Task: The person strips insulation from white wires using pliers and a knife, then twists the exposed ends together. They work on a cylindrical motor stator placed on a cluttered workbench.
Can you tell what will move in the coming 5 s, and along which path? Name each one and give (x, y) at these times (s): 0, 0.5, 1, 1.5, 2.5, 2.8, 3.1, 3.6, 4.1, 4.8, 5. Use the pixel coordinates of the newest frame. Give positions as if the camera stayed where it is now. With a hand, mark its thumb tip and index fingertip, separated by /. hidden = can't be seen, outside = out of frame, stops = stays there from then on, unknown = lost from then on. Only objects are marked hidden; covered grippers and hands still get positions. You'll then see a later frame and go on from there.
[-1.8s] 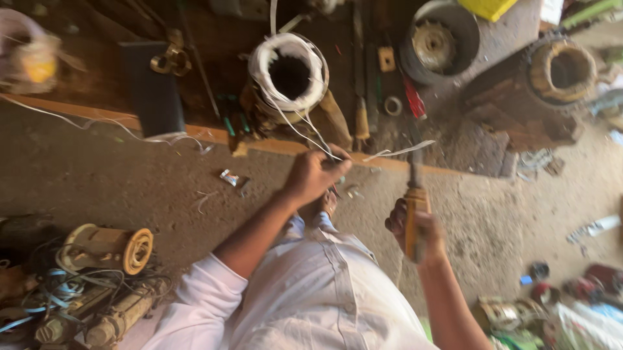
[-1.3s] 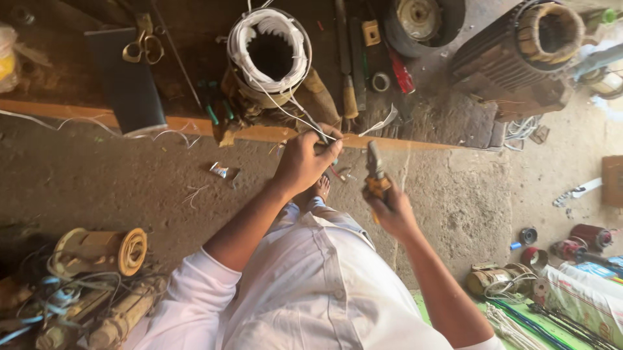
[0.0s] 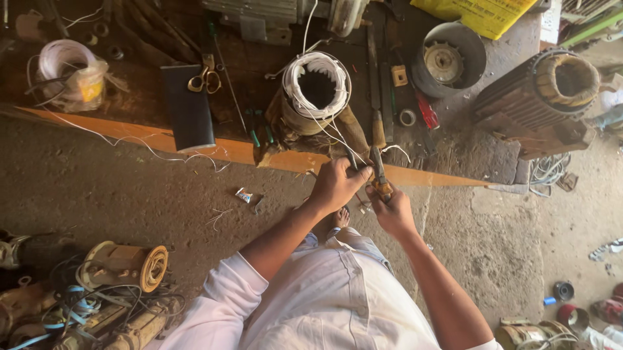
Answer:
orange-handled pliers: (382, 184) (439, 154) (442, 147) stops
small black tape roll: (407, 118) (407, 118) (407, 118) (407, 118) (407, 118) (407, 118) (407, 118) (407, 118) (407, 118) (407, 118) (415, 101)
white stator lead wires spliced to cable: (349, 153) (335, 166) (345, 160) (343, 139) (379, 149) (351, 146) (343, 144) (360, 153) (356, 157) (361, 156) (357, 158)
left hand: (370, 171)/(367, 167) (340, 174)/(337, 167) (349, 175)/(342, 166) (336, 161)/(325, 152) (381, 162)/(377, 150) (360, 166)/(358, 163) (346, 163)/(346, 165) (363, 169)/(335, 129) (353, 167)/(345, 166) (359, 169)/(355, 166) (355, 171)/(352, 167)
right hand: (368, 188)/(371, 192) (433, 155)/(454, 135) (395, 132)/(387, 113) (380, 138)/(366, 134) (393, 129)/(380, 126) (393, 150)/(376, 147) (382, 150)/(368, 147) (388, 141)/(370, 135) (418, 108)/(415, 95) (428, 120)/(427, 105) (430, 108)/(430, 97)

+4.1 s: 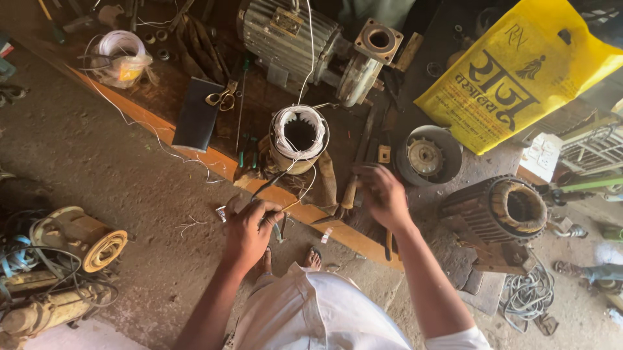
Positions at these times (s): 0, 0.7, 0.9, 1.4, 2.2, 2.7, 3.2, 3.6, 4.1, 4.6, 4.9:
small black tape roll: (378, 194) (378, 194) (384, 184) (303, 212) (290, 227) (292, 210) (291, 220) (286, 194) (283, 189) (293, 210) (284, 186)
white stator lead wires spliced to cable: (287, 206) (291, 207) (283, 206) (270, 199) (259, 206) (258, 211) (255, 205) (256, 186) (255, 194) (256, 200) (267, 200)
left hand: (280, 214)/(274, 210) (285, 217)/(283, 214) (277, 217)/(276, 213) (259, 218)/(261, 208) (252, 220)/(248, 214) (252, 219)/(250, 199) (251, 214)/(250, 210) (261, 208)/(255, 207) (261, 209)/(254, 211) (256, 211)/(258, 200) (258, 201)/(256, 200)
right hand: (356, 184)/(357, 172) (378, 202)/(381, 188) (379, 191)/(383, 182) (289, 226)/(288, 222) (266, 239)/(270, 228) (269, 227)/(270, 219) (270, 241)/(267, 224) (270, 214)/(280, 187) (278, 211)/(283, 188) (284, 211)/(292, 207) (277, 206)/(283, 198)

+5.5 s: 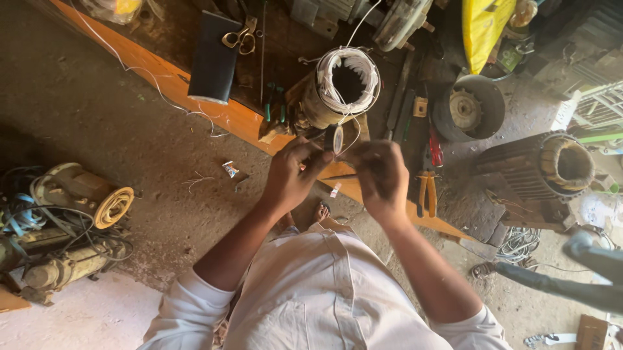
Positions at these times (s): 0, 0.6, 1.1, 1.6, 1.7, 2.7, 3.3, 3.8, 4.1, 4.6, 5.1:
small black tape roll: (333, 139) (330, 137) (329, 150) (341, 159) (346, 165) hidden hidden (403, 140) stops
brass-handled scissors: (241, 38) (241, 38) (241, 38) (241, 38) (241, 38) (241, 38) (241, 38) (241, 38) (244, 35) (262, 119) (253, 134)
wide black rubber tape roll: (215, 58) (215, 58) (215, 58) (215, 58) (215, 58) (215, 58) (215, 58) (215, 58) (215, 58) (231, 43) (223, 38)
white stator lead wires spliced to cable: (341, 153) (338, 148) (318, 139) (334, 152) (338, 156) (338, 154) (344, 141) stops
left hand: (332, 157)/(328, 154) (325, 157)/(322, 156) (323, 161)/(322, 155) (333, 160)/(326, 154) (337, 158)/(330, 157) (351, 161)/(339, 158) (299, 119)/(293, 116) (213, 52)/(172, 18) (188, 31)/(178, 31) (207, 31)/(204, 19) (204, 32)/(204, 20)
right hand: (354, 161)/(359, 148) (360, 157)/(363, 144) (359, 154)/(360, 143) (340, 172)/(344, 149) (341, 172)/(343, 150) (420, 144)/(425, 127) (411, 152)/(410, 144) (206, 58)/(211, 36) (190, 7)/(203, 2) (219, 98)/(220, 103) (217, 104)/(217, 128)

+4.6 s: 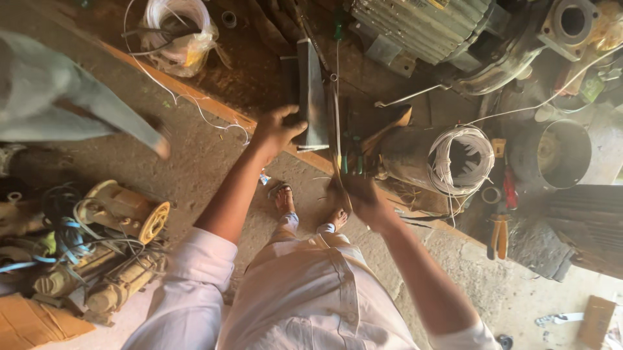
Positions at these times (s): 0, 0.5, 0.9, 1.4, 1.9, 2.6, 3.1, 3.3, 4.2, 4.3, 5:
brass-handled scissors: (338, 170) (327, 183) (321, 176) (318, 171) (319, 167) (311, 153) (310, 137) (306, 117) (330, 161) (331, 160) (330, 152)
wide black rubber tape roll: (311, 95) (310, 95) (311, 95) (312, 96) (309, 97) (307, 104) (308, 108) (307, 107) (294, 113) stops
narrow black rubber strip: hidden hidden hidden hidden hidden hidden hidden hidden (319, 106) (322, 113) (308, 116)
left hand: (318, 117)/(308, 97) (317, 120)/(309, 99) (315, 124)/(308, 105) (313, 126)/(303, 90) (306, 93)/(297, 70) (288, 79)/(284, 64) (294, 78)/(283, 52) (296, 79)/(284, 55) (310, 99)/(308, 88) (320, 108)/(316, 95) (319, 106)/(312, 97)
right hand: (332, 189)/(327, 188) (330, 196)/(318, 207) (320, 187)/(314, 201) (316, 176)/(312, 190) (306, 171)/(312, 188) (297, 155)/(299, 170) (289, 136)/(291, 153) (289, 114)/(290, 132) (332, 181)/(321, 183) (331, 174)/(324, 181) (327, 153)/(323, 171)

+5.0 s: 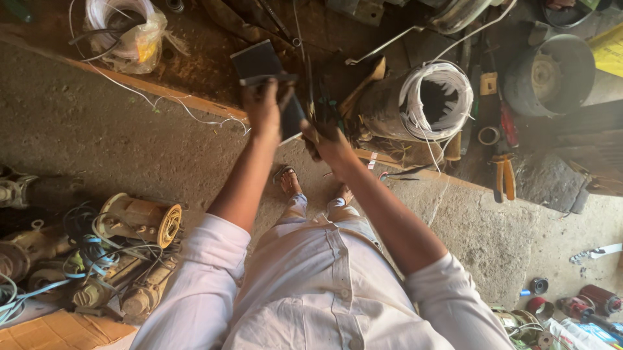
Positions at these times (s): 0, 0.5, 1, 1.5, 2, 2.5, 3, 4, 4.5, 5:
brass-handled scissors: (312, 119) (311, 90) stops
narrow black rubber strip: (269, 80) (362, 173) (511, 207) (523, 225) (511, 237) (494, 246) (475, 244) (449, 244) (471, 221) (509, 201)
white stator lead wires spliced to cable: (431, 165) (431, 165) (431, 165) (431, 165) (431, 165) (431, 165) (431, 165) (431, 165) (431, 165) (402, 182)
left hand: (276, 67)/(269, 59) (356, 178)/(351, 168) (512, 210)/(502, 209) (520, 236)/(514, 233) (509, 243)/(503, 243) (486, 256)/(489, 246) (453, 248)/(447, 242) (445, 247)/(438, 243) (439, 213)/(428, 197) (421, 189)/(407, 193)
right hand: (296, 115)/(297, 135) (383, 183)/(376, 171) (517, 217)/(523, 208) (525, 232)/(530, 225) (513, 248)/(519, 237) (506, 253)/(504, 243) (520, 253)/(507, 244) (473, 252)/(468, 240) (470, 223)/(468, 213) (507, 200)/(498, 196)

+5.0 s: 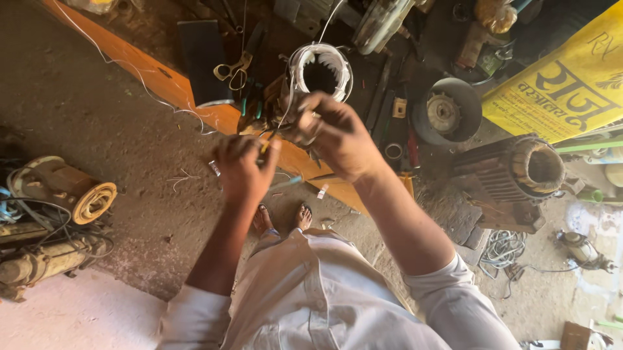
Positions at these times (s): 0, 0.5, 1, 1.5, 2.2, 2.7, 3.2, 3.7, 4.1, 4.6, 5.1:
narrow black rubber strip: (308, 124) (350, 125) (317, 179) (300, 174) (277, 194) (257, 127) (283, 202) (271, 123) (282, 172) (273, 121) (280, 169)
white stator lead wires spliced to cable: (270, 142) (288, 151) (299, 151) (294, 146) (279, 141) (279, 145) (282, 144) (285, 146) (284, 141) (285, 147) (282, 142)
left hand: (277, 143)/(264, 144) (284, 167)/(284, 163) (292, 165)/(289, 160) (280, 158)/(279, 149) (268, 168)/(262, 158) (276, 171)/(270, 151) (268, 172)/(268, 169) (276, 171)/(277, 155) (269, 171)/(270, 164) (281, 176)/(278, 156) (275, 178)/(271, 166)
right hand: (303, 120)/(301, 120) (360, 124)/(356, 119) (311, 167)/(308, 163) (292, 158)/(289, 151) (284, 165)/(279, 166) (280, 143)/(275, 133) (283, 178)/(277, 177) (283, 139)/(279, 130) (289, 179)/(278, 179) (277, 138)/(276, 128) (288, 178)/(282, 180)

